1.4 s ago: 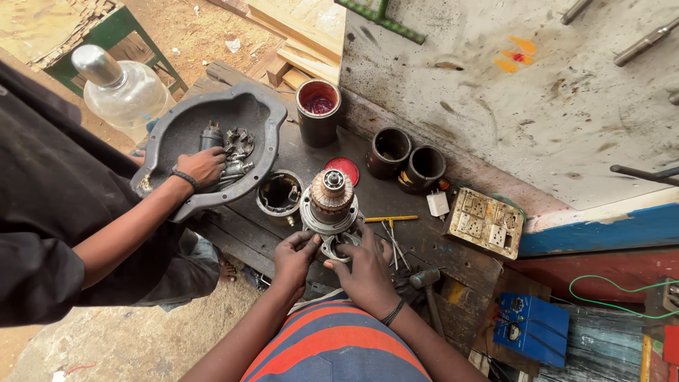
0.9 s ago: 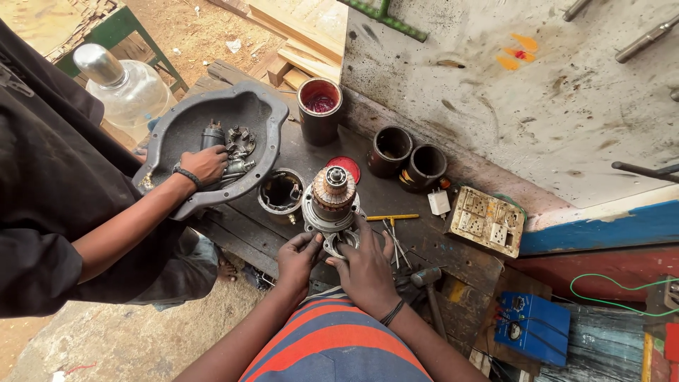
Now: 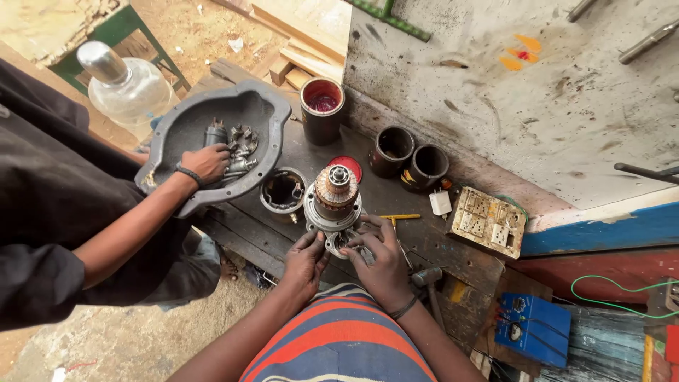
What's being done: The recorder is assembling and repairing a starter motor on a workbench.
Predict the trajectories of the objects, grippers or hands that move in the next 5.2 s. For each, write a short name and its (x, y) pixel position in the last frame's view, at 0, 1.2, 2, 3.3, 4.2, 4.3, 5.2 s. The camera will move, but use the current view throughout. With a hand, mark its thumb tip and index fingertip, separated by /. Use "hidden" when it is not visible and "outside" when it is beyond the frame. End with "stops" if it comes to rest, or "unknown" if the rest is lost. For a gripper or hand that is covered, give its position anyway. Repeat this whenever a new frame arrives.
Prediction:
right hand: (342, 253)/(351, 244) (374, 249)/(371, 247) (330, 287)/(340, 241) (337, 275)/(349, 257) (338, 280)/(347, 253) (341, 282)/(348, 254) (345, 280)/(356, 251)

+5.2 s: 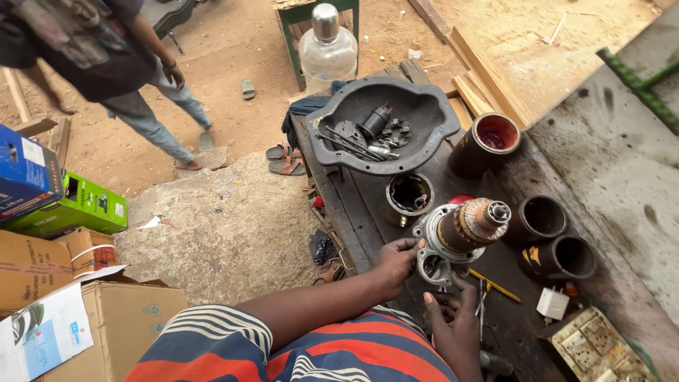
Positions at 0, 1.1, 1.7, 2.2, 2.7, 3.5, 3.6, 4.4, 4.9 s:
starter motor assembly with copper armature: (458, 233) (450, 236) (452, 239) (452, 238) (452, 238) (448, 234) stops
right hand: (428, 296)/(451, 279) (424, 295)/(438, 280) (429, 288)/(434, 285) (430, 285)/(435, 284) (430, 286)/(435, 285) (428, 284)/(431, 282) (428, 285)/(429, 286) (427, 285)/(431, 285) (408, 289)/(421, 273)

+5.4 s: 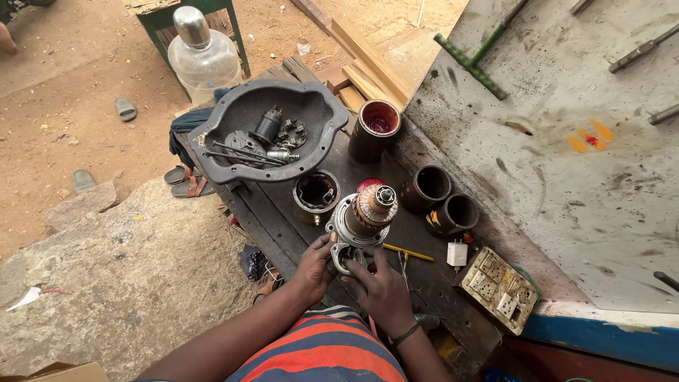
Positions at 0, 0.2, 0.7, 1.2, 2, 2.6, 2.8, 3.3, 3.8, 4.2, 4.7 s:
right hand: (344, 282)/(346, 261) (349, 279)/(348, 260) (357, 277)/(346, 261) (349, 283)/(350, 265) (345, 280)/(349, 263) (345, 276)/(351, 258) (347, 275)/(353, 256) stops

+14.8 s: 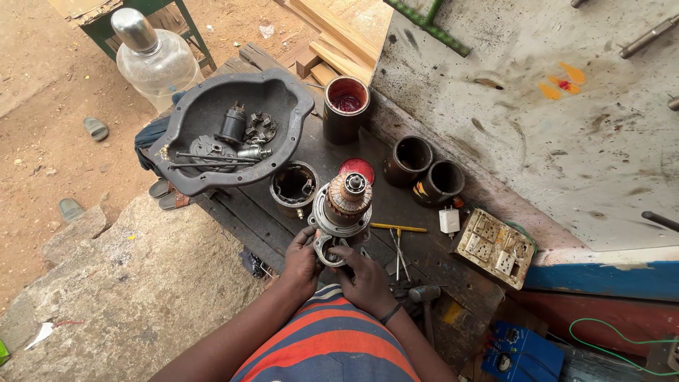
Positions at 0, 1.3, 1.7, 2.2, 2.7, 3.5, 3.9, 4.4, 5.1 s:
starter motor assembly with copper armature: (344, 209) (353, 207) (348, 207) (353, 184) stops
left hand: (318, 231)/(322, 227) (324, 228)/(327, 225) (291, 210)/(295, 208) (249, 227)/(261, 233) (249, 220)/(263, 231) (238, 254)/(259, 262) (207, 277)/(205, 280) (240, 271)/(242, 267) (223, 259)/(225, 255)
right hand: (331, 271)/(331, 248) (320, 260)/(354, 235) (333, 258)/(350, 229) (394, 259)/(392, 264) (327, 324)/(329, 323) outside outside (281, 353)/(282, 358) (261, 358)/(265, 360)

